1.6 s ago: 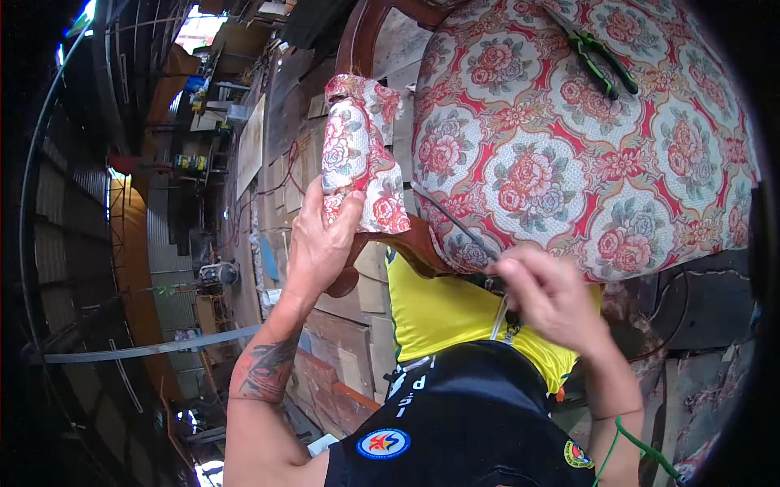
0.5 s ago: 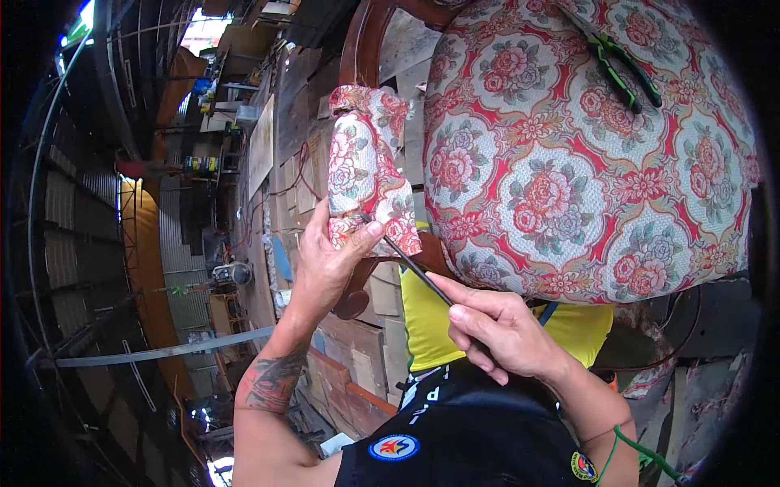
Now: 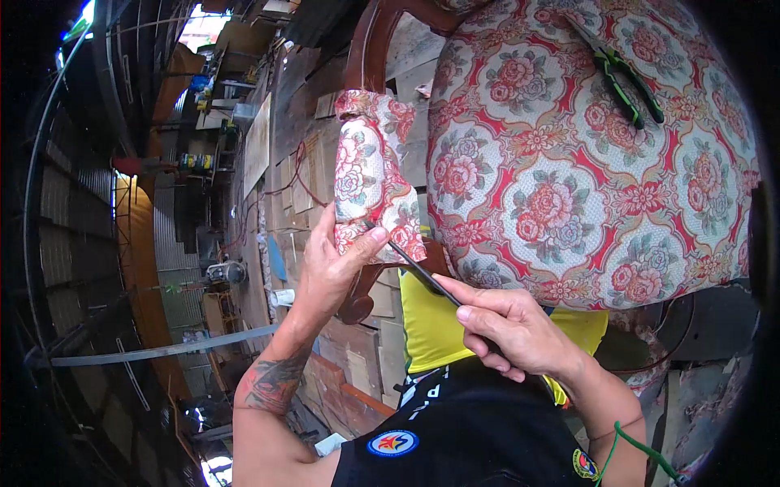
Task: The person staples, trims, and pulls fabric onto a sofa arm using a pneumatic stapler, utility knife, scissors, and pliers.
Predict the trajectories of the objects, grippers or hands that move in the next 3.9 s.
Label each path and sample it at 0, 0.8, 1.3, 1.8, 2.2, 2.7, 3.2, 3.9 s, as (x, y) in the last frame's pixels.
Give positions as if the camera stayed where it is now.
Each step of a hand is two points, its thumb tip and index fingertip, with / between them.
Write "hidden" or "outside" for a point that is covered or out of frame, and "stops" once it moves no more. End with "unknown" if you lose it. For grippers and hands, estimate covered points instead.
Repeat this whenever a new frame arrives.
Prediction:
yellow-and-black screwdriver: (441, 289) (456, 282) (459, 277) (462, 267) (463, 269) (461, 265) (461, 262) (458, 257)
small floral fabric piece: (373, 175) (369, 170) (367, 169) (366, 165) stops
right hand: (460, 312)/(441, 282) (472, 295)/(448, 276) (474, 289)/(450, 274) (479, 274)/(457, 269) (479, 275)/(456, 273) (479, 273)/(457, 274) (479, 270)/(457, 273) (477, 265)/(457, 282)

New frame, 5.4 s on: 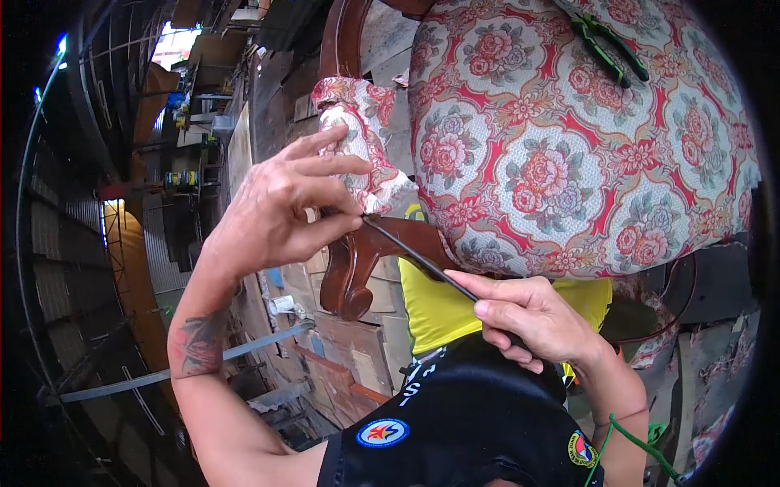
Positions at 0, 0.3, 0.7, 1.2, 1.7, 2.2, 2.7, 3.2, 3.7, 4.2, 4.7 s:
yellow-and-black screwdriver: (453, 282) (457, 287) (442, 282) (436, 286) (450, 286) (463, 279) (446, 286) (432, 288) (434, 282) (415, 286) (415, 294)
small floral fabric piece: (358, 144) (360, 137) (359, 140) (361, 143) (358, 147) (357, 148) (352, 145) (344, 145) stops
left hand: (349, 227)/(352, 209) (350, 204)/(360, 197) (346, 199)/(354, 190) (345, 193)/(346, 170) (345, 212)/(351, 194) (342, 205)/(352, 192) (341, 205)/(349, 190) (340, 197)/(344, 186) (299, 160)/(323, 122) (308, 162)/(324, 126) (317, 166)/(333, 129)
right hand: (479, 306)/(453, 274) (479, 311)/(454, 279) (463, 305)/(439, 273) (456, 307)/(430, 274) (465, 305)/(439, 273) (491, 282)/(456, 267) (465, 302)/(442, 276) (447, 314)/(436, 283) (448, 311)/(434, 278) (422, 328)/(417, 284) (416, 323)/(416, 291)

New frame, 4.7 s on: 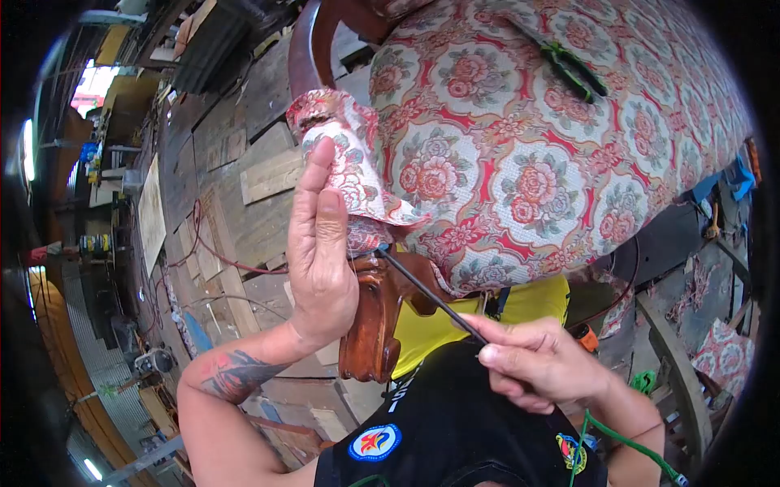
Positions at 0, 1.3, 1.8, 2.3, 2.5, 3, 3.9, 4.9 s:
yellow-and-black screwdriver: (466, 325) (477, 317) (470, 322) (471, 318) (479, 310) (456, 323) (451, 346) (549, 262)
small floral fabric piece: (350, 164) (351, 162) (346, 162) (351, 165) (347, 160) (345, 166) (351, 175) (386, 174)
left hand: (327, 193)/(333, 148) (329, 189)/(338, 144) (330, 194)/(338, 148) (326, 196)/(337, 152) (327, 197)/(337, 154) (324, 201)/(340, 157) (329, 206)/(346, 159) (374, 251)/(380, 237)
right hand: (487, 352)/(456, 323) (499, 348)/(470, 308) (490, 372)/(465, 318) (486, 352)/(461, 315) (505, 345)/(474, 308) (475, 369)/(460, 316) (458, 374)/(429, 334) (558, 298)/(531, 267)

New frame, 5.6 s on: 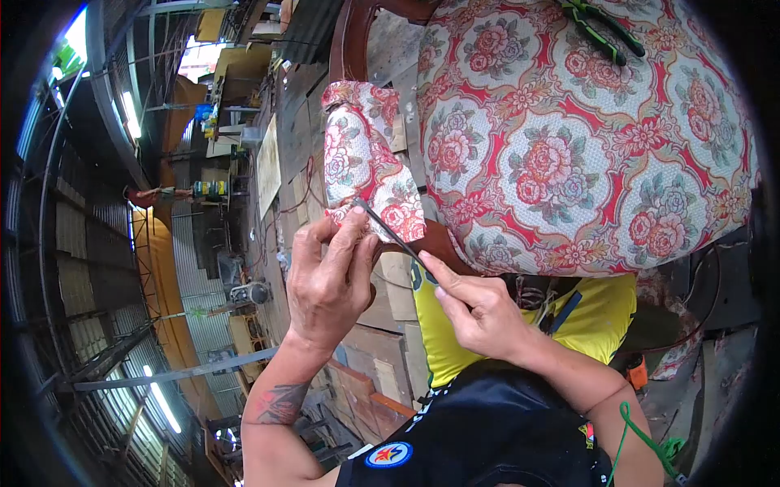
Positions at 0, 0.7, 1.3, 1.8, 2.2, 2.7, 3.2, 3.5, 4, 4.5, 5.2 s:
yellow-and-black screwdriver: (414, 256) (398, 259) (559, 145) (671, 57) stops
green-and-black long-nose pliers: (592, 21) (592, 21) (592, 21) (566, 8) (550, 49) (415, 260) (419, 265) (418, 263) (414, 258) (408, 260) (455, 210)
small floral fabric piece: (366, 164) (363, 164) (364, 161) (353, 167) (351, 171) (354, 166) (354, 164) (353, 163) (353, 163) (349, 166) (334, 181)
left hand: (363, 242)/(361, 210) (364, 242)/(360, 210) (344, 197)/(335, 167) (356, 209)/(351, 174) (355, 208)/(338, 163) (353, 216)/(341, 161) (354, 216)/(340, 161) (350, 217)/(340, 162) (349, 216)/(339, 162) (346, 218)/(335, 162) (341, 227)/(318, 165)
right hand: (441, 297)/(426, 250) (415, 290)/(398, 261) (557, 236)/(552, 203) (582, 30)/(590, 17) (553, 55)/(547, 72) (411, 287)/(417, 293) (411, 291)/(421, 296) (409, 287)/(419, 292) (401, 280)/(414, 283) (406, 256)/(387, 293) (460, 254)/(467, 243)

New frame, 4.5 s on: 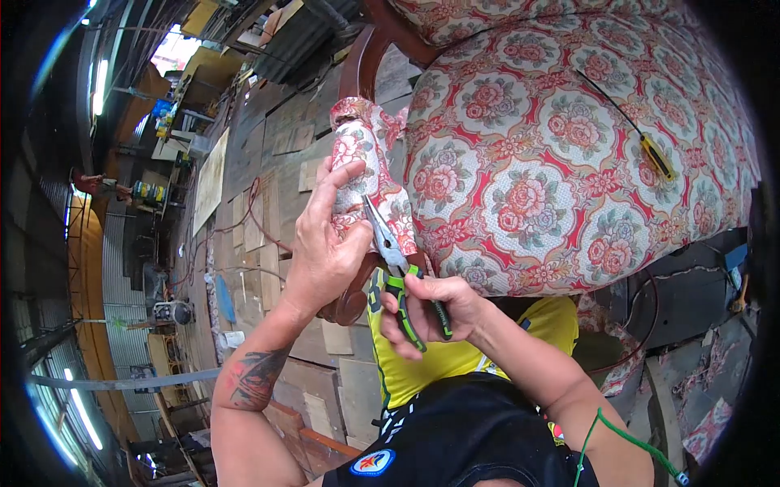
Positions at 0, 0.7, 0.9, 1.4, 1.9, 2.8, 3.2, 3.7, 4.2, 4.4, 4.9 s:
green-and-black long-nose pliers: (400, 273) (441, 234) (479, 222) (578, 113) (591, 129) stops
orange pneumatic stapler: (574, 399) (574, 399) (574, 399) (574, 399) (574, 399) (574, 399) (566, 419) (553, 388) (634, 302) (646, 304) (669, 194)
small floral fabric piece: (368, 173) (354, 182) (359, 183) (372, 180) (375, 179) (388, 214) (366, 179) (351, 153) stops
left hand: (355, 223)/(354, 167) (351, 229)/(341, 165) (351, 225)/(339, 164) (354, 234)/(351, 203) (359, 214)/(345, 160) (362, 220)/(377, 184) (388, 231)/(333, 153) (375, 218)/(327, 160) (360, 214)/(326, 161) stops
right hand: (409, 265)/(386, 301) (460, 265)/(470, 254) (438, 261)/(461, 279) (571, 127)/(571, 103) (594, 356)/(597, 350) (556, 393)/(578, 408) (563, 417)/(568, 416) (548, 394)/(562, 394) (614, 338)/(635, 337) (622, 338)/(644, 337) (686, 288)/(674, 284)

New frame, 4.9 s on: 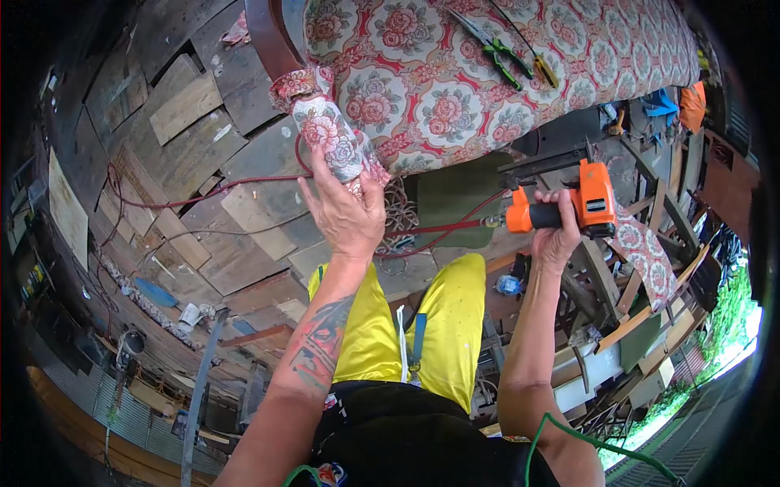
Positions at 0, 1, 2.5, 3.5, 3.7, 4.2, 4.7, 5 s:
orange pneumatic stapler: (567, 195) hidden (413, 99) (389, 111) (395, 116) (395, 115) (418, 122) (437, 90)
small floral fabric piece: (327, 131) (327, 142) (343, 161) (351, 166) (351, 164) (357, 167) (351, 160) (368, 153)
left hand: (366, 176)/(315, 148) (361, 180)/(308, 158) (365, 181)/(333, 198) (368, 189)/(341, 195) (366, 190)/(341, 195) (369, 192)/(346, 194) (367, 191)/(338, 196) (375, 192)/(353, 203)

